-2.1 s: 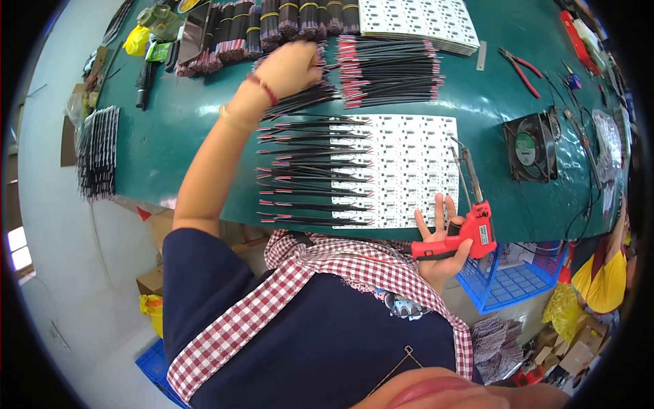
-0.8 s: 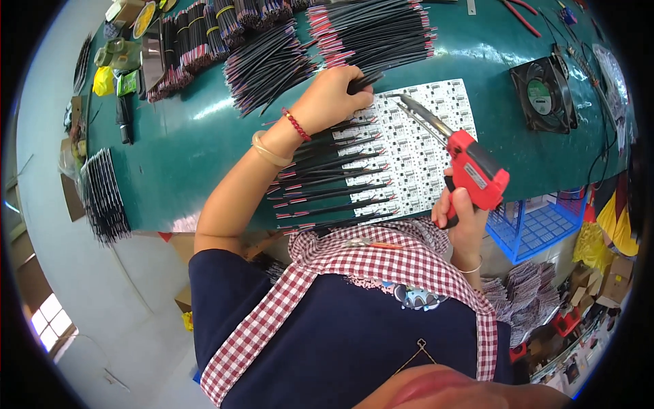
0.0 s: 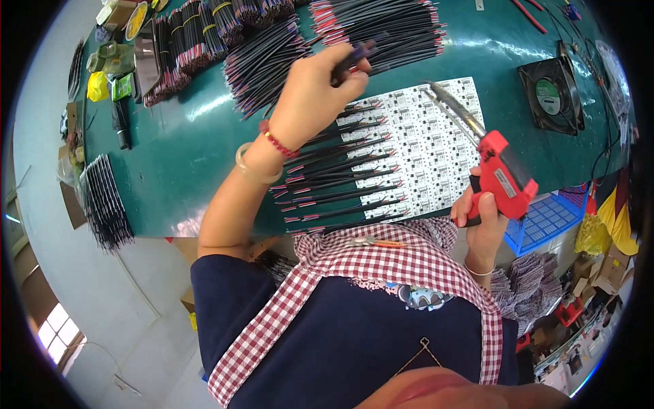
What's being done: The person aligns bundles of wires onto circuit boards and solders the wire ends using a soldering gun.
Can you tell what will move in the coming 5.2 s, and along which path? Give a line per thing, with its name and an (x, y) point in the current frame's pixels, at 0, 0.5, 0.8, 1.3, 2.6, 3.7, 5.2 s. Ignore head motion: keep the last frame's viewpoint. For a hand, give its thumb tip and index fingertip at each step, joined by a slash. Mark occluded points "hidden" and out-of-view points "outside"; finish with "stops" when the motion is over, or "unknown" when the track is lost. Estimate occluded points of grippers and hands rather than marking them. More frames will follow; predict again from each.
red soldering gun: (497, 166) (464, 160) (461, 164) (467, 166) (464, 174) (475, 184) (460, 186)
small bunch of black wires: (345, 63) (365, 85) (367, 88) (374, 92) (378, 95) (379, 97) (370, 106)
left hand: (356, 73)/(352, 69) (376, 95)/(369, 91) (378, 95)/(364, 91) (381, 99)/(368, 94) (380, 104)/(369, 98) (381, 105)/(370, 98) (378, 118)/(362, 113)
right hand: (489, 191)/(474, 166) (451, 187)/(443, 174) (450, 188)/(445, 198) (456, 190)/(449, 180) (454, 196)/(444, 191) (461, 204)/(452, 189) (450, 208)/(439, 197)

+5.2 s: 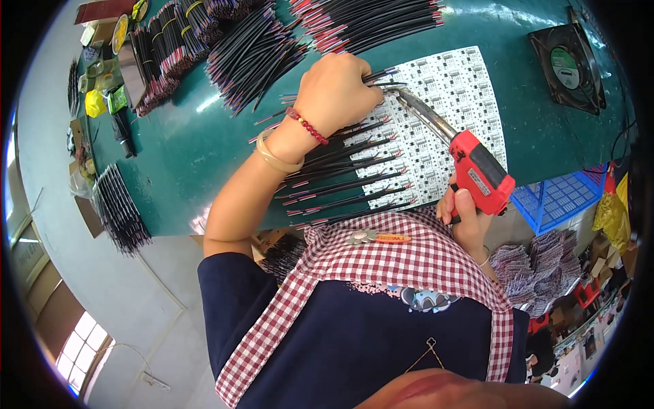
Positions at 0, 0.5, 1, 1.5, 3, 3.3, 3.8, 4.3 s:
red soldering gun: (473, 164) (477, 168) (470, 166) (463, 167) (465, 170) (468, 172) (481, 180) (483, 185)
small bunch of black wires: (365, 79) (366, 78) (364, 77) (364, 75) (368, 81) (369, 82) (346, 83) (357, 108)
left hand: (374, 91)/(358, 86) (366, 92)/(356, 89) (372, 91)/(355, 87) (364, 89)/(356, 87) (368, 89)/(355, 88) (370, 90)/(355, 89) (342, 86)/(329, 89) (370, 115)/(360, 107)
right hand: (462, 189)/(451, 177) (462, 193)/(454, 172) (457, 192)/(449, 177) (445, 193)/(441, 197) (449, 196)/(446, 179) (449, 197)/(445, 187) (464, 205)/(459, 178) (470, 210)/(462, 183)

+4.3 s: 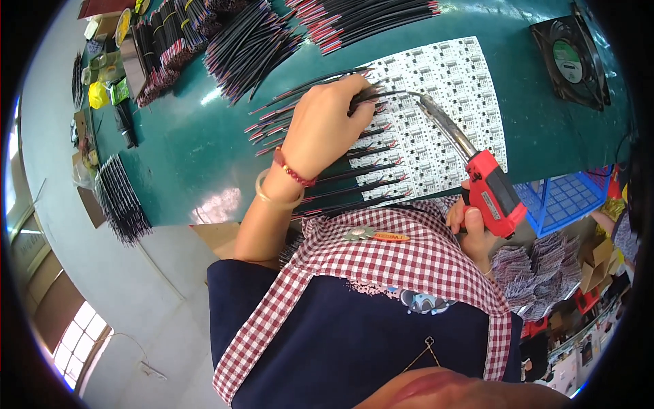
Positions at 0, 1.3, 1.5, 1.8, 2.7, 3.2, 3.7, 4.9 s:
red soldering gun: (486, 182) (475, 180) (474, 183) (470, 185) (526, 169) (536, 152) (508, 148) (473, 189)
small bunch of black wires: (358, 98) (370, 89) (373, 90) (379, 92) (391, 86) (399, 105) (353, 102) (371, 116)
left hand: (371, 105)/(361, 98) (376, 97)/(365, 89) (377, 98)/(367, 93) (379, 101)/(369, 96) (387, 99)/(383, 89) (397, 116)/(389, 109) (362, 99)/(361, 93) (376, 120)/(370, 115)
right hand: (471, 208)/(464, 179) (456, 206)/(453, 186) (455, 208)/(451, 197) (448, 208)/(445, 213) (520, 188)/(497, 166) (530, 162)/(508, 140) (498, 167)/(485, 148) (460, 213)/(453, 187)

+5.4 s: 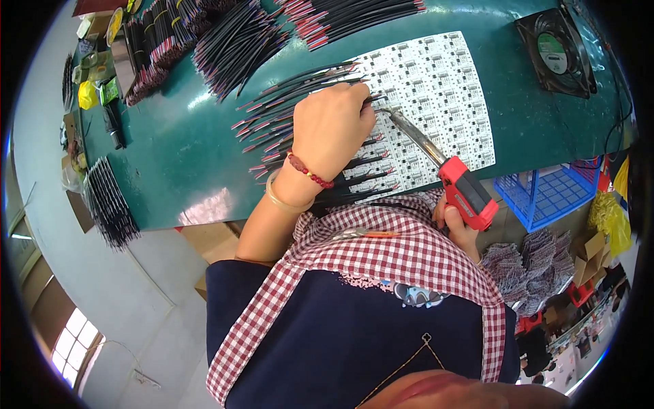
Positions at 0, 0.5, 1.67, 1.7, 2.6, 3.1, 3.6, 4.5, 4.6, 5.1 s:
red soldering gun: (460, 184) (468, 185) (461, 189) (461, 188) (458, 189) (479, 194) (481, 204) (480, 208) (481, 206) (463, 198)
small bunch of black wires: (366, 101) (369, 99) (371, 102) (371, 102) (373, 100) (370, 102) (371, 129) (376, 121) stops
left hand: (366, 107)/(357, 102) (365, 106)/(359, 103) (366, 114)/(362, 109) (366, 114)/(362, 109) (369, 110)/(361, 107) (368, 110)/(360, 106) (376, 131)/(374, 122) (374, 124)/(367, 120) stops
right hand: (443, 208)/(439, 210) (454, 211)/(447, 185) (446, 212)/(439, 215) (444, 212)/(438, 215) (440, 212)/(436, 215) (461, 217)/(455, 185) (468, 227)/(462, 193) (463, 232)/(454, 203) (467, 231)/(460, 195) (444, 221)/(438, 222)

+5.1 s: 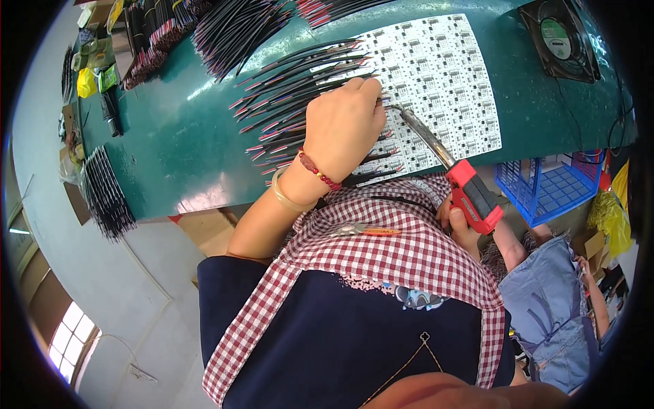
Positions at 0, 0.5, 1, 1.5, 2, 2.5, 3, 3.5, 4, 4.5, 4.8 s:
red soldering gun: (467, 187) (473, 194) (466, 195) (464, 193) (492, 203) (468, 204) (470, 204) (474, 210) (464, 208) (465, 210) (489, 211)
small bunch of black wires: (380, 103) (377, 105) (385, 111) (385, 110) (363, 100) (387, 125) (387, 124) (387, 124) (394, 127) (396, 129) hidden
left hand: (376, 106)/(369, 103) (376, 109)/(372, 103) (379, 111)/(377, 108) (379, 111)/(376, 107) (377, 121)/(379, 111) (386, 129)/(379, 126) (386, 127)/(378, 123) (385, 126)/(379, 123) (390, 128)/(381, 127) (391, 130)/(382, 128) (387, 133)/(380, 128)
right hand: (448, 210)/(442, 212) (455, 217)/(446, 211) (446, 218)/(443, 215) (444, 215)/(442, 214) (473, 227)/(468, 188) (445, 225)/(443, 219) (448, 225)/(445, 221) (456, 232)/(450, 227) (440, 228)/(443, 225) (446, 228)/(447, 224) (471, 232)/(463, 201)

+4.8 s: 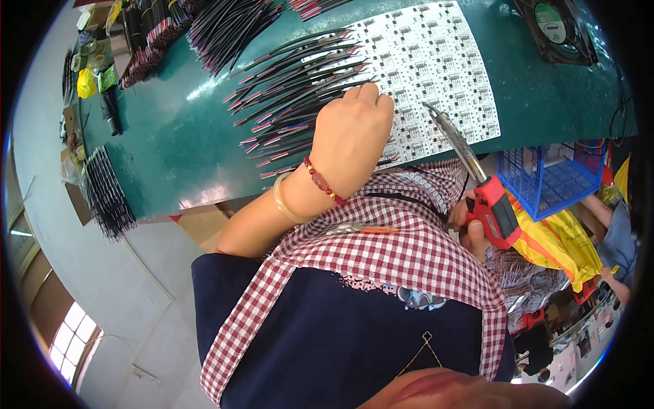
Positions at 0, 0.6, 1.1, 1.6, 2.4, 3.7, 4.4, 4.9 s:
red soldering gun: (493, 202) (510, 179) (509, 179) (481, 194) (485, 194) (480, 198) (479, 201) (469, 204)
single black wire: hidden hidden (231, 23) (368, 113) (364, 110) (374, 113) (374, 113) (386, 115)
left hand: (384, 121)/(376, 116) (258, 19)/(249, 18) (239, 17)/(233, 17) (370, 116)/(372, 107) (382, 114)/(384, 96) (381, 115)/(375, 113) (382, 114)/(377, 115) (385, 115)/(381, 113)
right hand: (474, 225)/(465, 193) (495, 200)/(485, 166) (494, 200)/(481, 164) (473, 217)/(457, 215) (473, 215)/(457, 215) (466, 219)/(457, 220) (461, 221)/(454, 215) (446, 224)/(447, 223)

